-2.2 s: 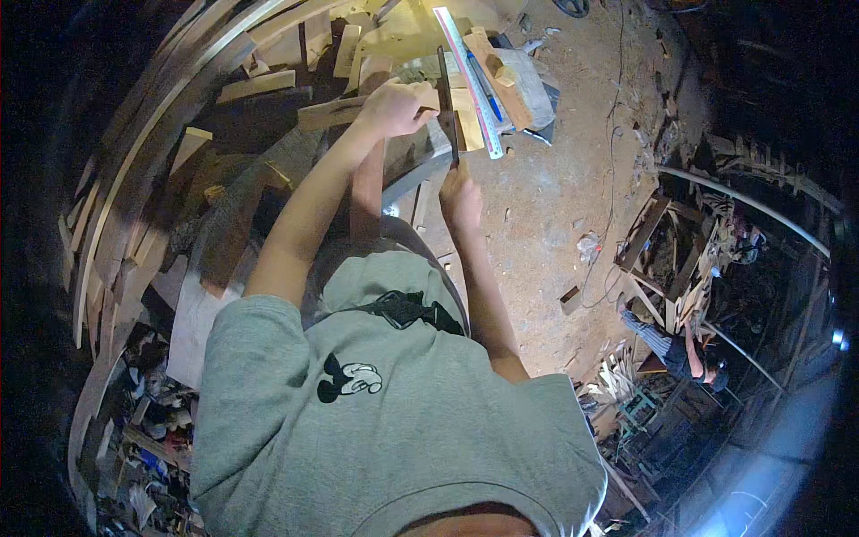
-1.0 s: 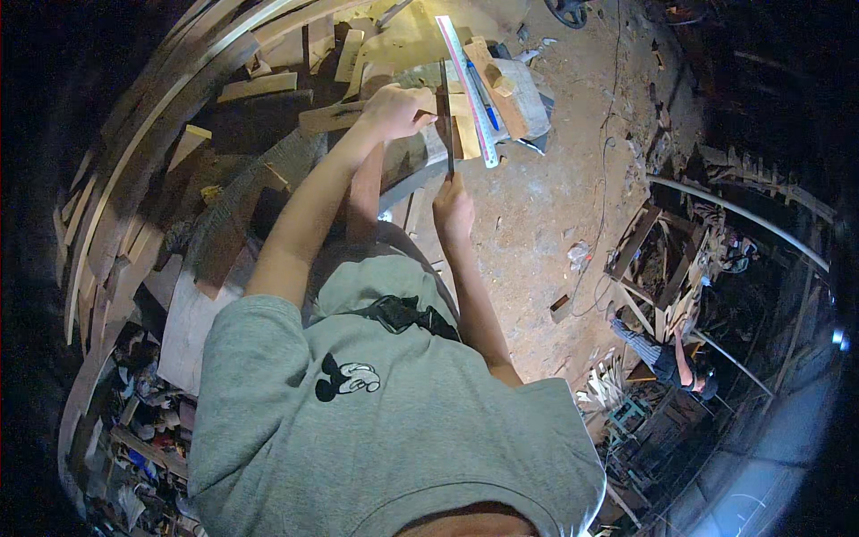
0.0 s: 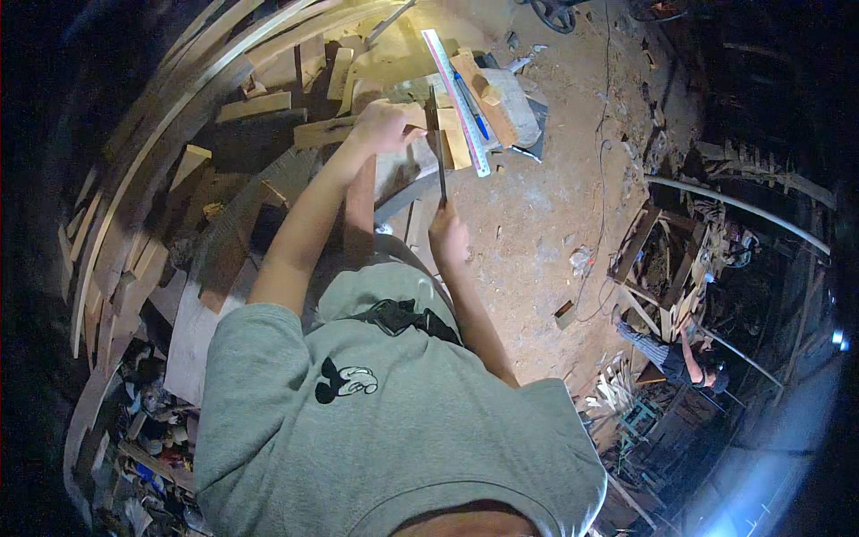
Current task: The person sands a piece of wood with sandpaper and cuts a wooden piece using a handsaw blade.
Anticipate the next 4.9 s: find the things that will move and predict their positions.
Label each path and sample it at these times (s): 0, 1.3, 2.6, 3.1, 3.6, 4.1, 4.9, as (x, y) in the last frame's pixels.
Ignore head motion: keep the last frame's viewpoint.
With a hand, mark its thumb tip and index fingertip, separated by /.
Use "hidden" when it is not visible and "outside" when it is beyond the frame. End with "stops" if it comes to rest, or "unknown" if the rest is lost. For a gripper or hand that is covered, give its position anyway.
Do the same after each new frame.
narrow handsaw with blue handle: (438, 154) (504, 148) (437, 152) (439, 154) (439, 143) (477, 156) (440, 153)
right hand: (444, 206)/(442, 205) (482, 205)/(472, 212) (440, 206)/(444, 199) (439, 206)/(442, 198) (436, 196)/(442, 185) (462, 203)/(456, 206) (443, 203)/(447, 200)

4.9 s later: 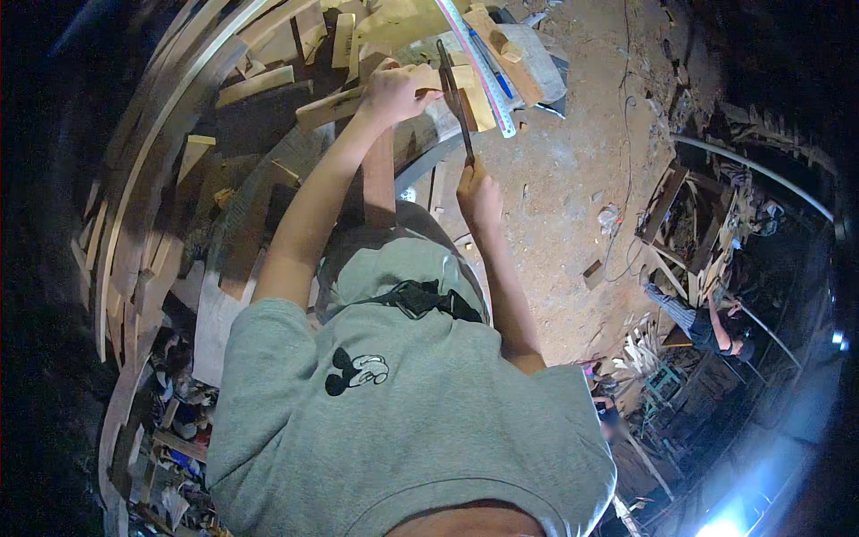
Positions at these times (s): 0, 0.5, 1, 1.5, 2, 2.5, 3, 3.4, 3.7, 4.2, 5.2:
narrow handsaw with blue handle: (459, 114) (457, 114) (484, 128) (461, 113) (458, 102) (454, 99) (457, 114) (458, 110) (456, 100) (455, 106) (469, 101)
right hand: (466, 167)/(470, 164) (462, 169)/(466, 166) (481, 179)/(478, 186) (470, 165)/(471, 164) (467, 153)/(466, 155) (466, 153)/(466, 151) (462, 163)/(466, 162) (465, 162)/(467, 162) (459, 155)/(464, 147) (454, 157)/(460, 150) (472, 153)/(469, 149)

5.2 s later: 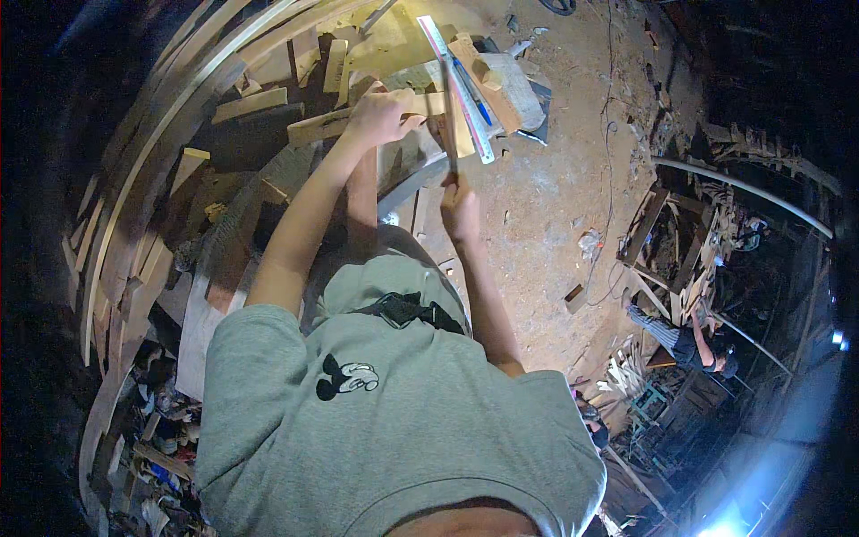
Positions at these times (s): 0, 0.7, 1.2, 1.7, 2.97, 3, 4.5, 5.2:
narrow handsaw with blue handle: (450, 129) (472, 137) (558, 145) (590, 207) (581, 192) (578, 189) (563, 172) (424, 166)
flat light wooden slat: (368, 115) (363, 115) (416, 158) (469, 217) (447, 181) (443, 180) (377, 119) (363, 123)
left hand: (418, 119)/(412, 104) (393, 121)/(397, 98) (454, 183)/(480, 152) (517, 201)/(513, 191) (482, 210)/(516, 130) (484, 246)/(527, 170) (429, 138)/(425, 118) (400, 128)/(398, 106)
right hand: (451, 179)/(449, 175) (469, 184)/(463, 185) (531, 184)/(516, 200) (565, 237)/(539, 237) (546, 209)/(530, 227) (544, 207)/(528, 226) (530, 205)/(502, 199) (426, 217)/(434, 206)

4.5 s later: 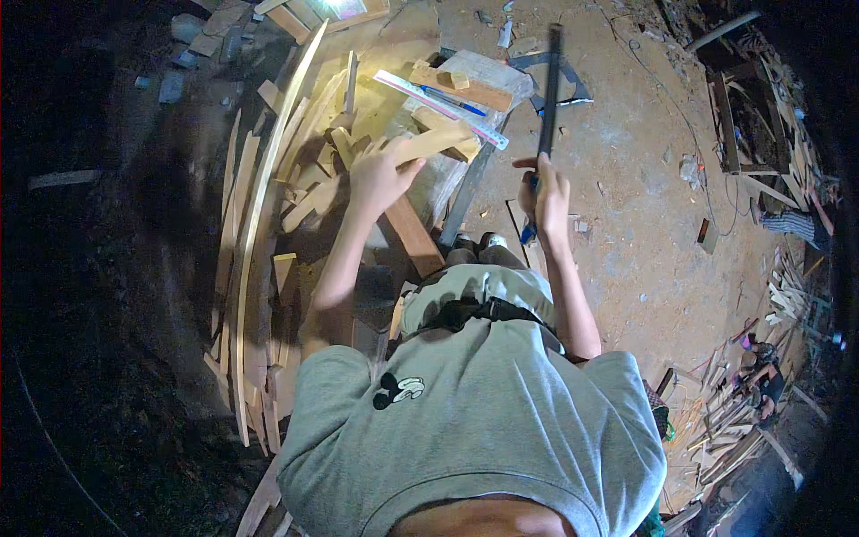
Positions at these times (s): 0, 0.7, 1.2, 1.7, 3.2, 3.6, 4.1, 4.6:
narrow handsaw with blue handle: (550, 110) (460, 180) (458, 190) (448, 178) (443, 177) (443, 178) (440, 173) (430, 159)
right hand: (542, 158)/(518, 169) (485, 221)/(487, 208) (485, 235)/(487, 224) (485, 229)/(484, 213) (483, 228)/(481, 217) (481, 231)/(480, 216) (477, 225)/(477, 212) (468, 214)/(468, 198)

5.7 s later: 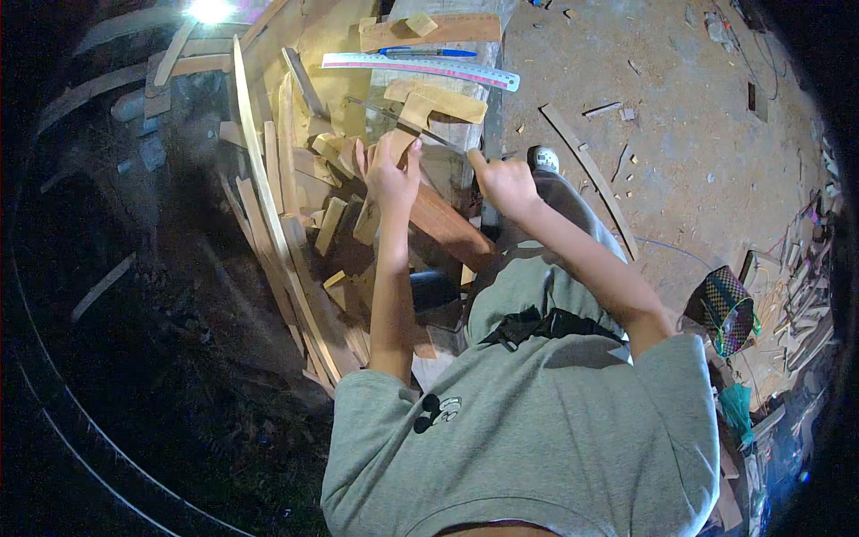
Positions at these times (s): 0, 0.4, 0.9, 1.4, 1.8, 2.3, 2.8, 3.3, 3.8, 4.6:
narrow handsaw with blue handle: (421, 130) (414, 128) (436, 143) (445, 145) (436, 144) (426, 134) (407, 122) (429, 138) (449, 147) (461, 152)
right hand: (489, 176)/(475, 154) (481, 172)/(475, 160) (495, 185)/(488, 169) (506, 189)/(501, 175) (497, 181)/(491, 168) (480, 168)/(476, 156) (470, 163)/(463, 150) (492, 182)/(489, 167) (523, 197)/(519, 183) (525, 177)/(529, 171)

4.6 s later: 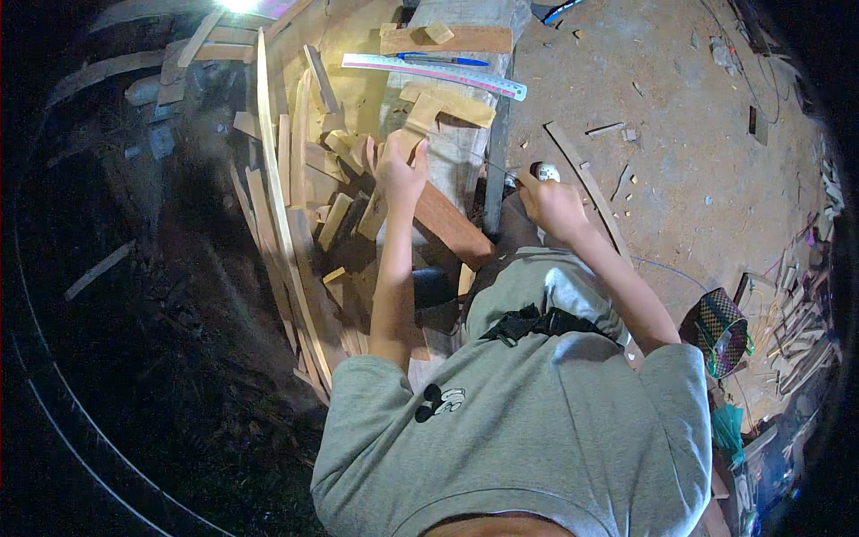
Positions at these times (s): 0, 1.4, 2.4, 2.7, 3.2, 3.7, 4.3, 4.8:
narrow handsaw with blue handle: (470, 154) (461, 151) (460, 148) (461, 150) (454, 145) (454, 143) (443, 140) (438, 134)
right hand: (529, 182)/(534, 177) (521, 183)/(517, 170) (521, 195)/(514, 179) (524, 200)/(514, 183) (512, 186)/(504, 171) (504, 175)/(496, 161) (499, 172)/(493, 158) (491, 170)/(488, 158)

